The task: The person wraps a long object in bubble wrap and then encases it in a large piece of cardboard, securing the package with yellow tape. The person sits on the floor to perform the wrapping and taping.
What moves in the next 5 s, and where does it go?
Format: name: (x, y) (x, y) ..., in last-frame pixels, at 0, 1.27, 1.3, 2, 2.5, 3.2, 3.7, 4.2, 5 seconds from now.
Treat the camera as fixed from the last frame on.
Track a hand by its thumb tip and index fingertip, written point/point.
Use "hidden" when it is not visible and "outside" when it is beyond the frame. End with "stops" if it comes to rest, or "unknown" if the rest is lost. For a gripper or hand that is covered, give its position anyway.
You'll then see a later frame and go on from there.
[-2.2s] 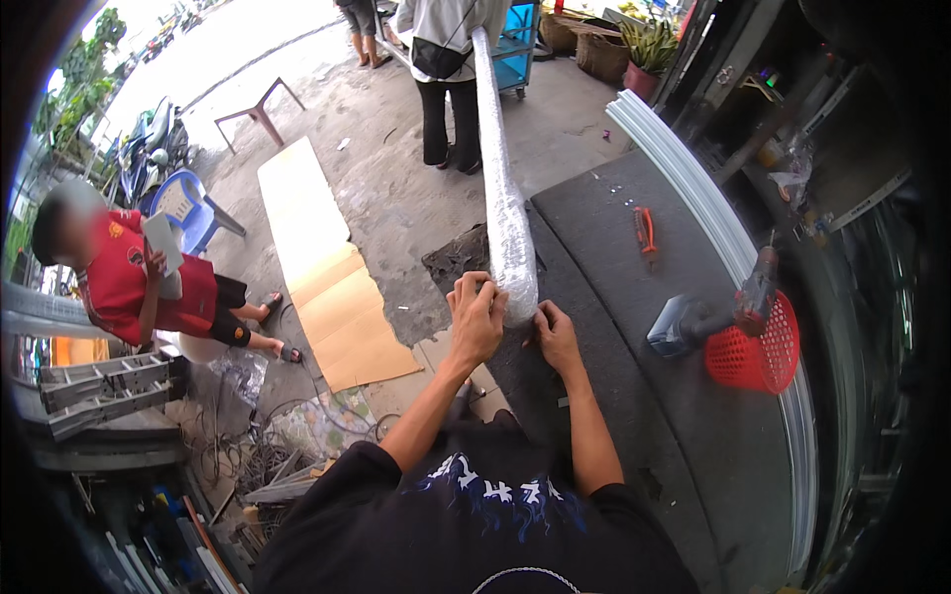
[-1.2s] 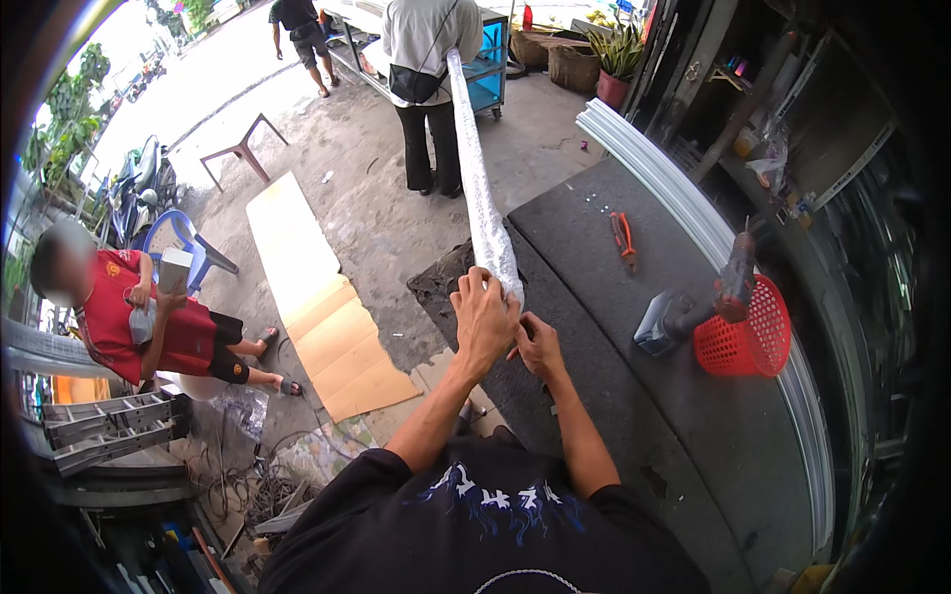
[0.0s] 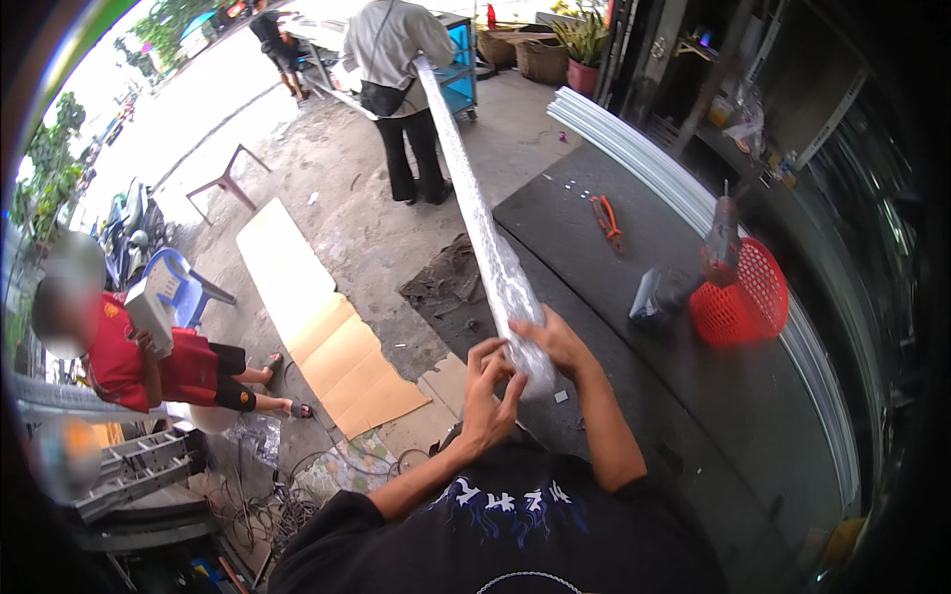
long bubble-wrapped bundle: (470, 200) (503, 219) (502, 218) (496, 213) (503, 216) (488, 204) (480, 218) (483, 212) (503, 209)
left hand: (517, 371)/(511, 370) (577, 312)/(566, 306) (577, 313)/(566, 306) (581, 314)/(571, 306) (578, 313)/(569, 307) (574, 319)/(566, 314) (583, 333)/(570, 333) (583, 327)/(571, 327) (583, 307)/(571, 307)
right hand: (514, 324)/(521, 313) (569, 422)/(608, 388) (570, 422)/(608, 388) (574, 424)/(612, 390) (568, 420)/(610, 388) (582, 438)/(608, 432) (596, 438)/(622, 432) (595, 435)/(618, 435) (578, 440)/(612, 408)

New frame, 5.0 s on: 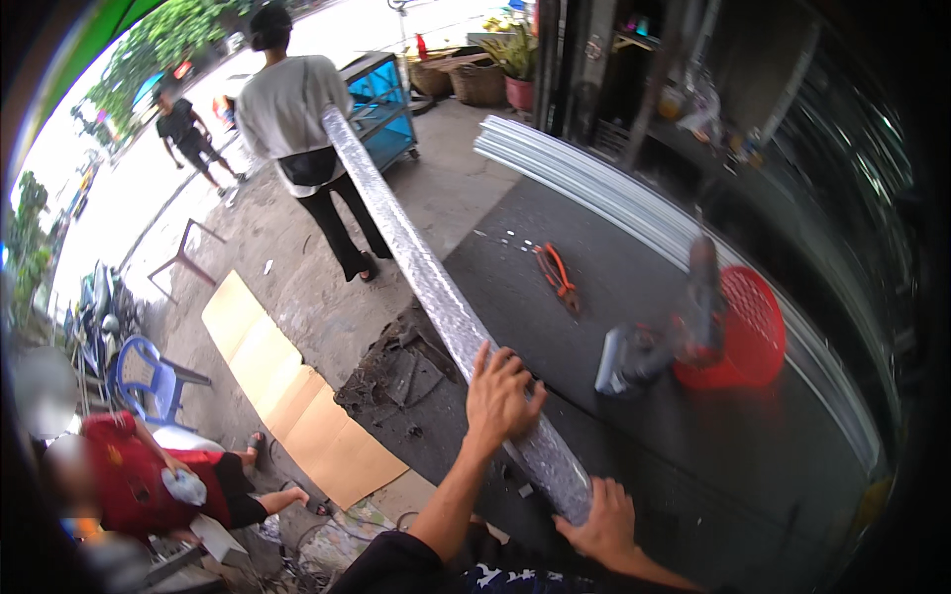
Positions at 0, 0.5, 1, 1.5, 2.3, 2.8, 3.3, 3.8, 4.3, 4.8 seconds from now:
long bubble-wrapped bundle: (431, 285) (448, 318) (445, 313) (422, 280) (426, 280) (421, 276) (422, 276) (421, 274) (438, 302) (446, 317)
left hand: (540, 385)/(527, 384) (514, 377)/(501, 371) (518, 364)/(501, 362) (538, 399)/(522, 390) (556, 400)/(539, 392) (549, 403)/(535, 393) (547, 402)/(533, 394) (548, 404)/(533, 396) (499, 456)/(540, 407) (447, 320)/(460, 273)
right hand: (557, 521)/(591, 483) (536, 512)/(570, 473) (498, 441)/(536, 404) (499, 461)/(540, 425) (510, 462)/(556, 424) (508, 461)/(553, 426) (506, 462)/(551, 424) (506, 461)/(551, 424) (514, 465)/(552, 424) (507, 462)/(549, 423)

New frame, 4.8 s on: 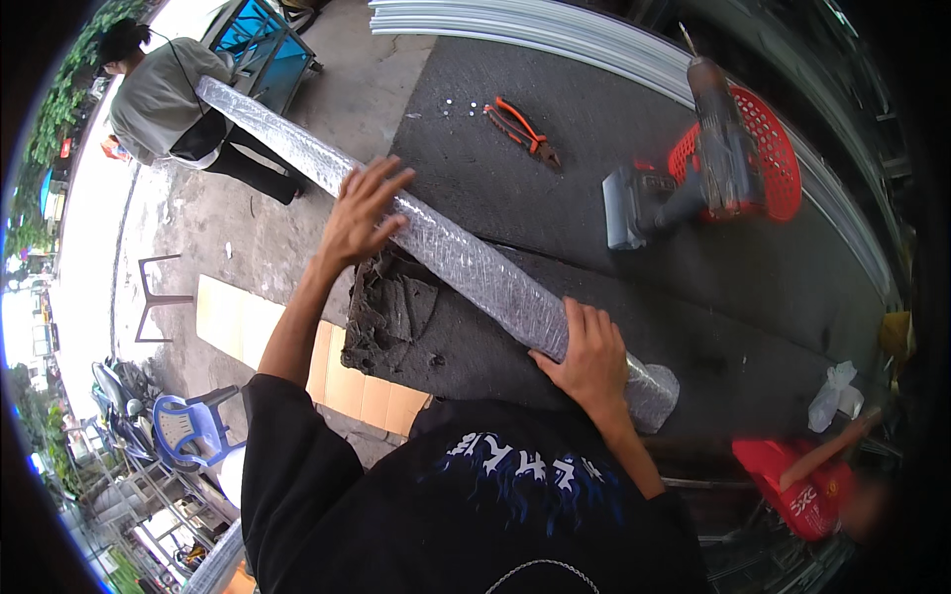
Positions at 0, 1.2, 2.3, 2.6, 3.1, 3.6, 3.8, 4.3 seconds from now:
long bubble-wrapped bundle: (413, 226) (358, 177) (311, 104) (224, 250) (271, 521) (308, 458) (333, 437) (374, 393)
left hand: (415, 226)/(408, 169) (311, 151)/(353, 136) (296, 93)/(328, 84) (147, 334)/(185, 244) (230, 555)/(222, 506) (303, 455)/(318, 437) (352, 431)/(362, 421) (418, 390)/(430, 388)
right hand: (539, 354)/(569, 300) (547, 355)/(579, 304) (596, 405)/(642, 358) (608, 429)/(635, 388) (586, 477)/(579, 446) (543, 498)/(534, 457) (556, 507)/(564, 469) (574, 515)/(587, 482)

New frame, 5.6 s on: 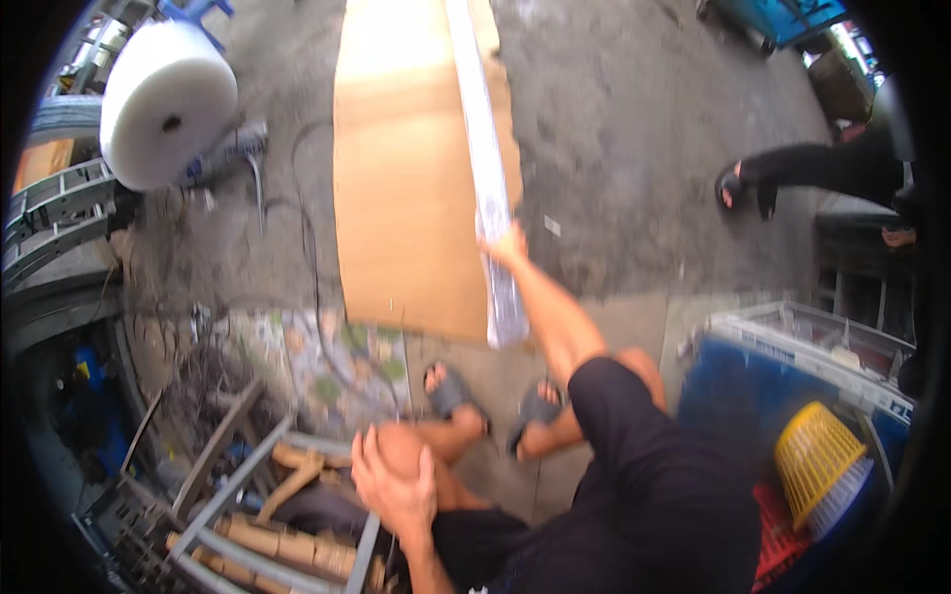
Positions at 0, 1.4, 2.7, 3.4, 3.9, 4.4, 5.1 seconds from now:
long bubble-wrapped bundle: (480, 134) (489, 127) (485, 131) (483, 124) (484, 126) (500, 141) (562, 152)
long cardboard sheet: (409, 97) (409, 97) (409, 97) (409, 89) (413, 92) (405, 121) (463, 132)
left hand: (427, 451)/(370, 429) (377, 402)/(333, 386) (358, 360)/(321, 339) (357, 280)/(325, 284) (346, 284)/(329, 284) (333, 288)/(330, 275) (435, 306)/(372, 273)
right hand: (475, 242)/(516, 221) (477, 241)/(511, 228) (481, 262)/(518, 260) (478, 270)/(524, 267) (479, 268)/(526, 267) (499, 265)/(508, 274) (573, 253)/(571, 263)

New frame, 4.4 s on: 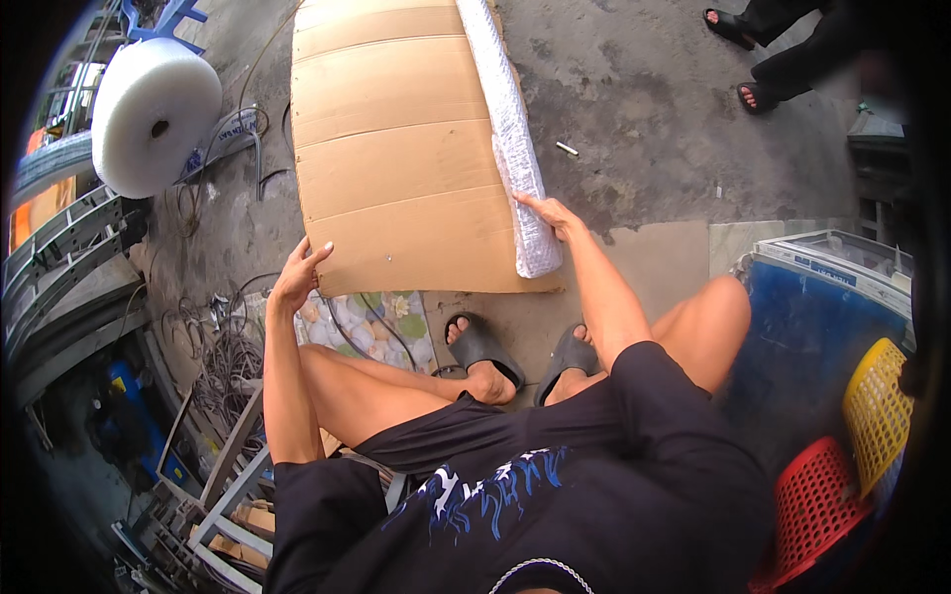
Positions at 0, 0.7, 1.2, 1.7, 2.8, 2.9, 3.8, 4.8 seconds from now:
long bubble-wrapped bundle: (493, 67) (561, 62) (555, 62) (519, 17) (499, 10) (496, 11) (495, 9) (526, 52)
long cardboard sheet: (389, 67) (450, 64) (445, 64) (433, 36) (419, 47) stops
left hand: (330, 244)/(329, 233) (445, 249)/(374, 224) (443, 260)/(416, 244) (469, 265)/(460, 270) (437, 210)/(424, 198) (398, 195)/(386, 184) (294, 215)/(286, 212) (308, 195)/(298, 190)
right hand: (513, 197)/(528, 209) (592, 169)/(593, 186) (587, 172)/(585, 187) (569, 186)/(599, 191) (557, 201)/(601, 191) (557, 201)/(600, 191) (559, 198)/(604, 187) (562, 217)/(599, 191)

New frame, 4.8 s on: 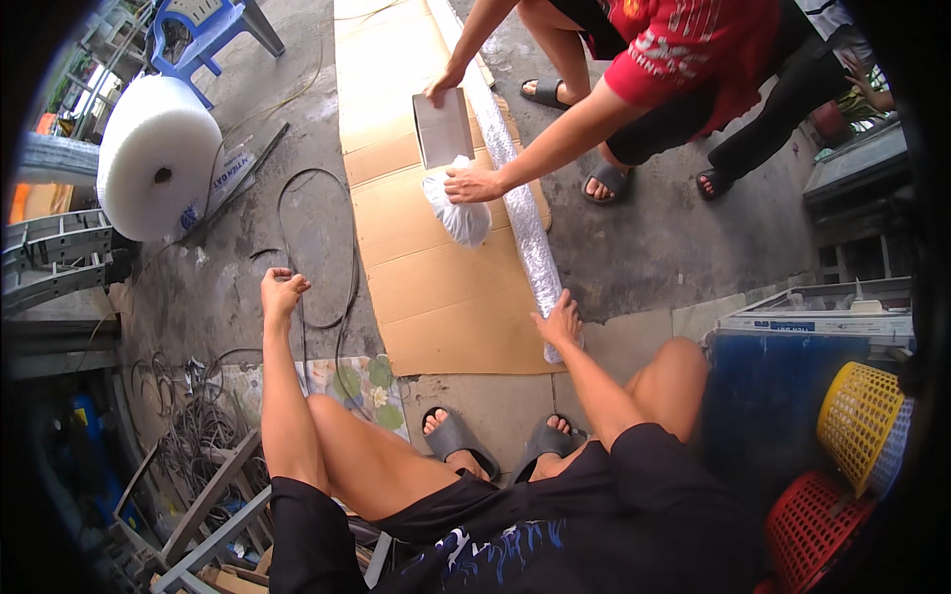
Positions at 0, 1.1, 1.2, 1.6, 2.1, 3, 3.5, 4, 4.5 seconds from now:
small filled white plastic bag: (462, 211) (462, 211) (462, 211) (462, 211) (462, 211) (462, 211) (491, 222) (541, 292) (823, 63)
left hand: (300, 278)/(290, 272) (310, 279)/(300, 269) (311, 278)/(301, 268) (316, 272)/(305, 262) (323, 266)/(315, 260) (357, 272)/(329, 243) (501, 217)/(455, 209) (491, 304)/(485, 284) (741, 201)/(691, 86)

